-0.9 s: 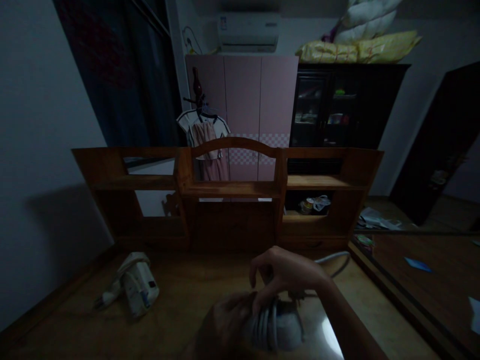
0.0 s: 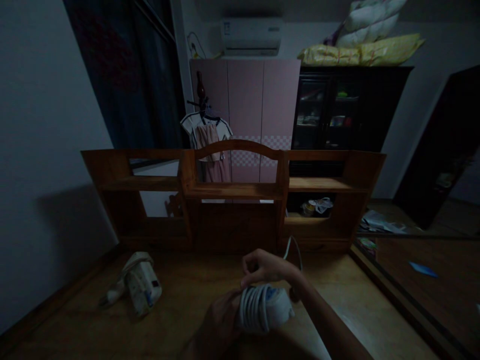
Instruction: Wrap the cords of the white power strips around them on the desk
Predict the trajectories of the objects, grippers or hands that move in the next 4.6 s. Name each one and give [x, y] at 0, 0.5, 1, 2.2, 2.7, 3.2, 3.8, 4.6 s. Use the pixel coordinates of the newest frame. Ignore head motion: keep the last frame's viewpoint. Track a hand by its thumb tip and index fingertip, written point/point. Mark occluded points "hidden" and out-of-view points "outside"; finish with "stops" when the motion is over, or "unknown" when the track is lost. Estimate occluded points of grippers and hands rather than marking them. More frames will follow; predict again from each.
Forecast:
white power strip with grey cord: [259, 309] [240, 275] [221, 280] [227, 282] [233, 278] [233, 278] [233, 276] [237, 281]
left hand: [245, 317]/[248, 298] [243, 292]/[231, 274] [229, 271]/[227, 274] [234, 275]/[231, 272] [239, 283]/[231, 275] [237, 283]/[215, 268] [240, 286]/[220, 267] [246, 289]/[234, 266]
right hand: [243, 288]/[251, 278] [250, 271]/[252, 276] [241, 280]/[248, 276] [253, 274]/[254, 275] [237, 282]/[254, 275] [232, 281]/[252, 276] [233, 275]/[249, 277] [239, 269]/[251, 273]

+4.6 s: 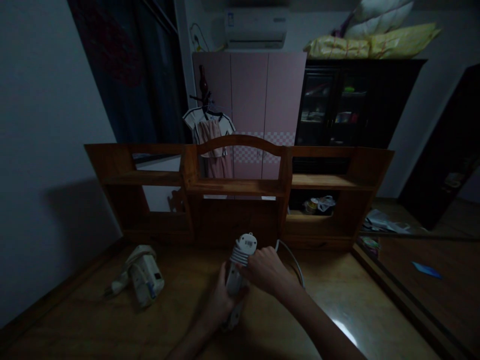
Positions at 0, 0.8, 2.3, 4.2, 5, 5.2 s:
white power strip with grey cord: [238, 277] [237, 275] [238, 277] [229, 269] [253, 279] [272, 331]
left hand: [246, 285]/[234, 262] [244, 278]/[224, 251] [245, 280]/[228, 251] [238, 272]/[225, 260] [254, 295]/[249, 271] [265, 335]/[276, 319]
right hand: [239, 265]/[252, 269] [236, 264]/[251, 269] [244, 263]/[257, 267] [261, 258]/[266, 264] [277, 315]/[271, 331] [275, 307]/[273, 314]

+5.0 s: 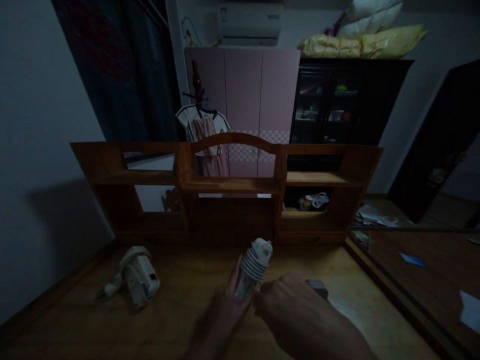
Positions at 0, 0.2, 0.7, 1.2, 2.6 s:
white power strip with grey cord: [250, 274] [268, 323] [275, 307] [231, 269] [255, 309]
left hand: [251, 289]/[246, 267] [262, 327]/[273, 312] [258, 323]/[257, 299] [240, 272]/[230, 262] [267, 308]/[249, 267]
right hand: [273, 307]/[267, 323] [271, 300]/[270, 307] [270, 275]/[269, 275] [255, 262]/[255, 260] [289, 307]/[281, 297]

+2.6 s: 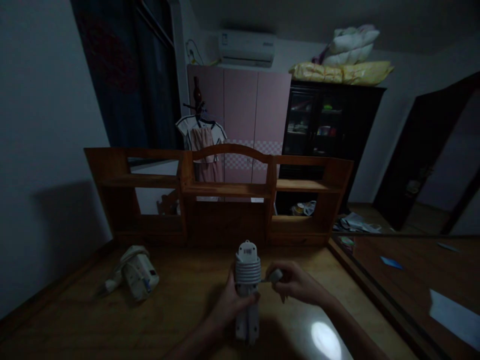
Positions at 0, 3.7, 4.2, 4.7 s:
white power strip with grey cord: [247, 291] [324, 269] stops
white power strip with cream cord: [139, 272] [139, 272] [160, 266] [178, 260]
left hand: [257, 290]/[243, 260] [195, 233]/[199, 231] unknown

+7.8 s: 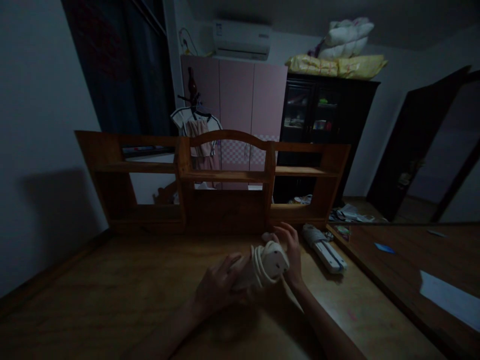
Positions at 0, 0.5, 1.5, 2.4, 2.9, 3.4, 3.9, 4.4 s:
white power strip with cream cord: [257, 269] [262, 287] [247, 261] [236, 248] [226, 242] [218, 246] [236, 250] [217, 246]
left hand: [245, 287]/[249, 257] [248, 307]/[258, 271] [242, 278]/[243, 246] [235, 267]/[225, 240] [231, 254]/[218, 234] [222, 251]/[214, 234] [238, 262]/[229, 238] [220, 246]/[214, 233]
right hand: [275, 236]/[275, 230] [260, 263]/[259, 258] [264, 245]/[264, 241] [257, 261]/[258, 265] [272, 240]/[272, 241] [268, 242]/[266, 244] [296, 228]/[290, 234] [270, 239]/[268, 241]

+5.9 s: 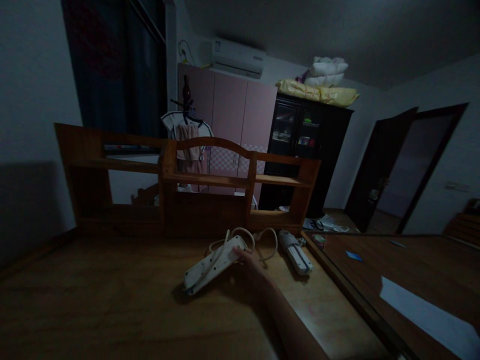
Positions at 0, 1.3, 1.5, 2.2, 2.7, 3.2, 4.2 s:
white power strip with cream cord: [215, 265] [216, 266] [215, 264] [215, 266] [221, 255] [206, 251] [192, 250]
right hand: [236, 248]/[233, 249] [237, 250]/[233, 251] [238, 250]/[233, 251] [237, 251]/[232, 252] [235, 249]/[231, 248] [248, 235]/[240, 233] [228, 261]/[230, 263]

